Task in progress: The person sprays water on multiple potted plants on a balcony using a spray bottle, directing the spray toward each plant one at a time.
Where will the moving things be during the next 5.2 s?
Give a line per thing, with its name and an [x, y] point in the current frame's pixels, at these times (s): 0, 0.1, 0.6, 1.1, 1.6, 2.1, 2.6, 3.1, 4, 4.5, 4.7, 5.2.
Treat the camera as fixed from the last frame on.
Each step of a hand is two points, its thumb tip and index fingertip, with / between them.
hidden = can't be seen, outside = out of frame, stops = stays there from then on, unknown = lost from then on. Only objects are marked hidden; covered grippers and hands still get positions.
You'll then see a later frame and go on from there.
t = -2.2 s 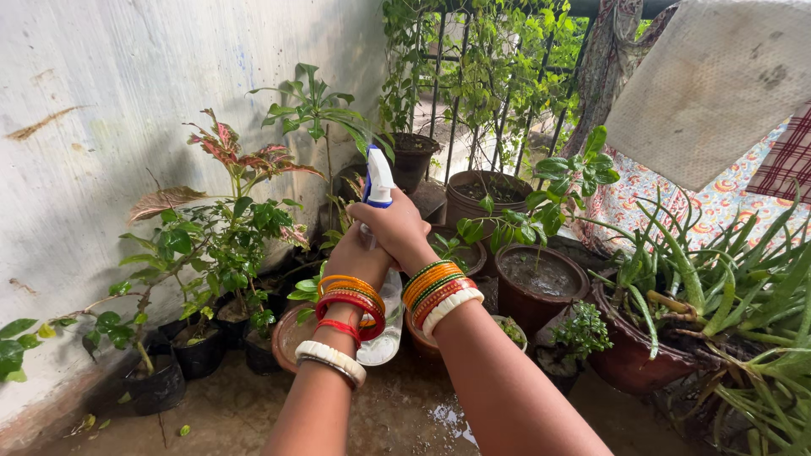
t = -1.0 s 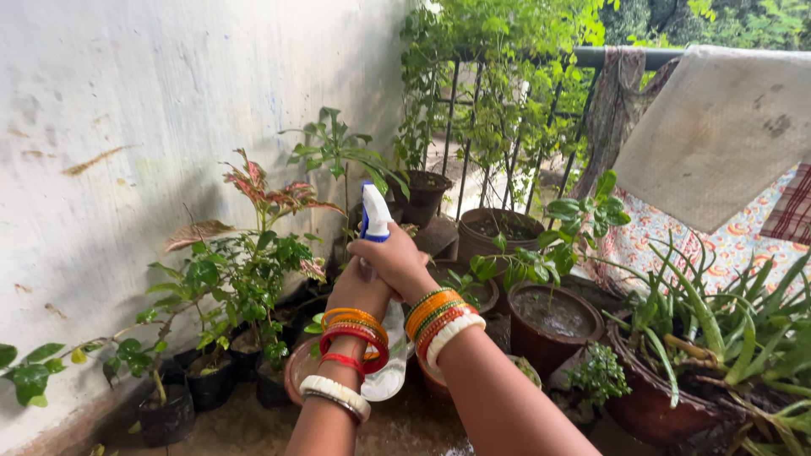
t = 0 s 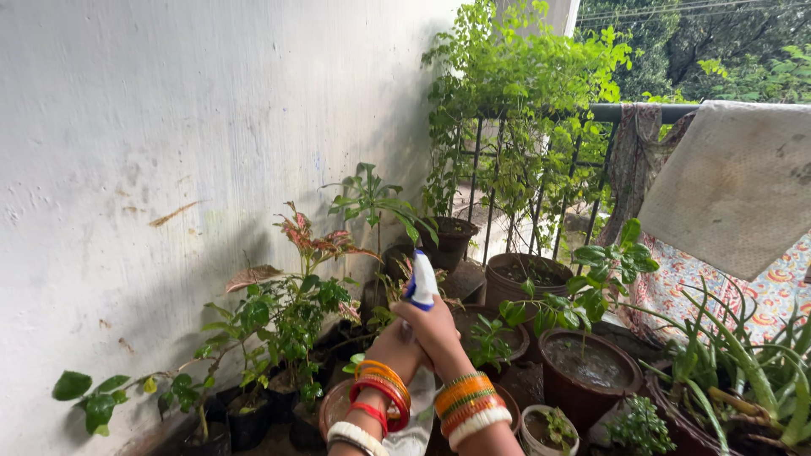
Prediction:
clear spray bottle with white and blue trigger head: [413, 361] [421, 360] [427, 365] [406, 337] [407, 360] [409, 372] stops
left hand: [425, 332]/[417, 320] [432, 346]/[428, 331] [436, 353]/[435, 331] [432, 317]/[391, 298] [437, 316]/[379, 277] [427, 322]/[403, 301] [435, 328]/[409, 301] [433, 324]/[408, 301] [433, 328]/[409, 306] stops
right hand: [398, 307]/[409, 298] [406, 310]/[414, 301] [420, 311]/[423, 304] [396, 368]/[397, 325] [406, 391]/[394, 353] [396, 387]/[393, 350] [396, 387]/[393, 349] [396, 388]/[393, 355] [400, 394]/[395, 357] stops

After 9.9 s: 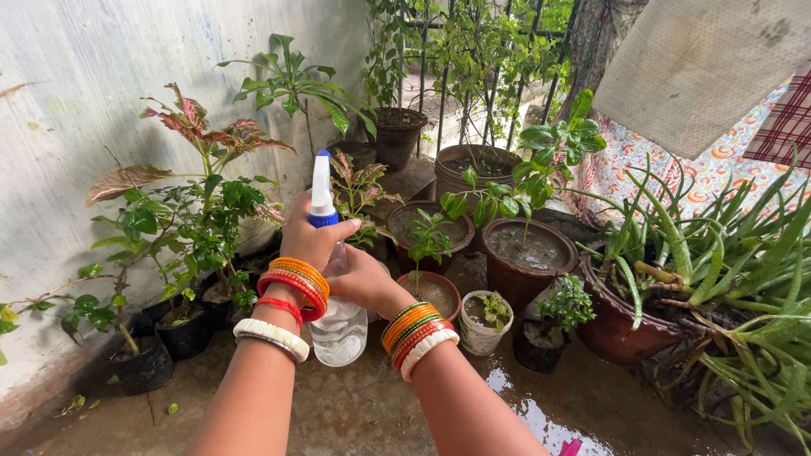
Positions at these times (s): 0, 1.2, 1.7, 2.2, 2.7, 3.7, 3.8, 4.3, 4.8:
clear spray bottle with white and blue trigger head: [332, 266] [329, 267] [330, 266] [332, 268] [332, 268] [334, 271] [334, 272] [332, 268] [285, 262]
left hand: [356, 222]/[328, 198] [351, 224]/[324, 203] [352, 224]/[325, 202] [356, 227]/[332, 205] [356, 226]/[334, 205] [355, 226]/[336, 206] [355, 225]/[336, 201] [351, 223]/[329, 199] [303, 212]/[276, 192]
right hand: [318, 288]/[322, 258] [315, 289]/[316, 253] [316, 288]/[314, 255] [317, 290]/[315, 259] [316, 290]/[314, 260] [318, 291]/[313, 258] [318, 290]/[313, 257] [315, 286]/[313, 251] [258, 279]/[259, 233]

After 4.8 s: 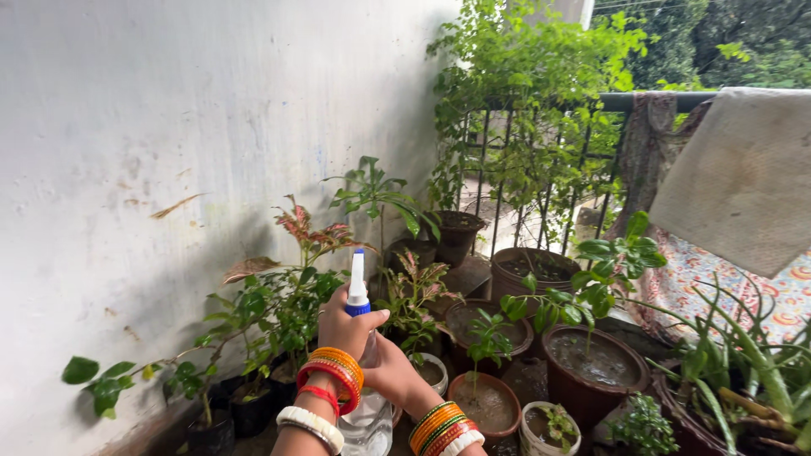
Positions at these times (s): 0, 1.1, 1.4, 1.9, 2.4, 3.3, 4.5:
clear spray bottle with white and blue trigger head: [362, 357] [361, 359] [364, 361] [371, 364] [374, 364] stops
right hand: [342, 372]/[343, 328] [340, 368]/[349, 329] [344, 372]/[352, 334] [352, 374]/[357, 336] [354, 375]/[360, 336] [357, 375]/[361, 338] [361, 372]/[364, 339]

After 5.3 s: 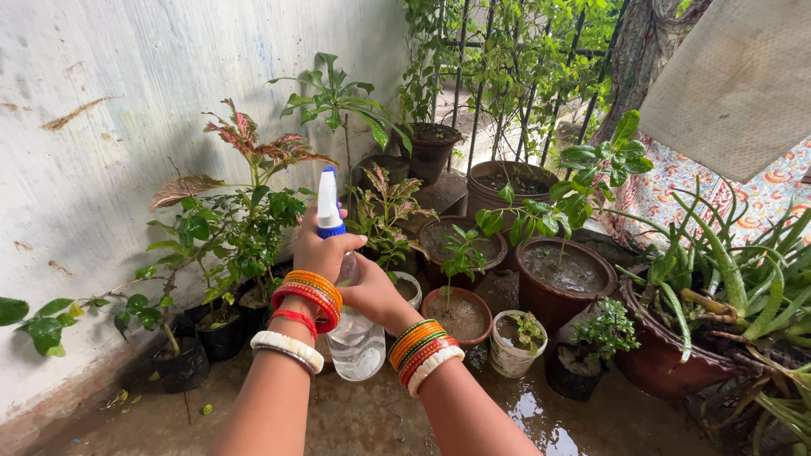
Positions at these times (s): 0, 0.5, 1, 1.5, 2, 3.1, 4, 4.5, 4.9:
clear spray bottle with white and blue trigger head: [343, 280] [344, 283] [344, 284] [299, 302] [270, 323] [267, 350] [283, 354] stops
left hand: [359, 240]/[336, 212] [359, 241]/[340, 211] [356, 239]/[330, 214] [310, 252]/[268, 229] [291, 270]/[261, 239] [301, 302]/[256, 252] [314, 307]/[278, 264] [313, 323]/[275, 269] [309, 312]/[270, 272]
right hand: [322, 292]/[327, 257] [323, 296]/[326, 263] [317, 291]/[325, 248] [263, 299]/[277, 266] [236, 326]/[252, 292] [244, 349]/[238, 308] [252, 346]/[259, 301] [251, 361]/[261, 308] [248, 355]/[255, 315]

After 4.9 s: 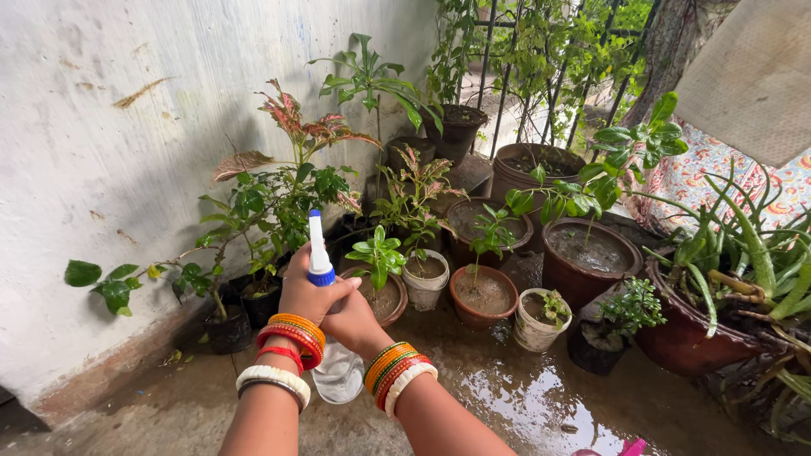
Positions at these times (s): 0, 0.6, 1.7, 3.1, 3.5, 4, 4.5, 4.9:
clear spray bottle with white and blue trigger head: [329, 315] [326, 311] [331, 302] [326, 239] [325, 253] [329, 256] [330, 253] [330, 250]
left hand: [356, 281]/[319, 243] [347, 270]/[317, 244] [352, 265]/[318, 236] [351, 182]/[310, 159] [354, 195]/[323, 188] [355, 200]/[326, 182] [357, 199]/[323, 172] [362, 196]/[321, 166]
right hand: [303, 317]/[307, 283] [302, 305]/[307, 283] [305, 301]/[307, 276] [297, 234]/[298, 208] [305, 249]/[303, 228] [309, 254]/[310, 229] [307, 253]/[307, 228] [310, 250]/[309, 219]

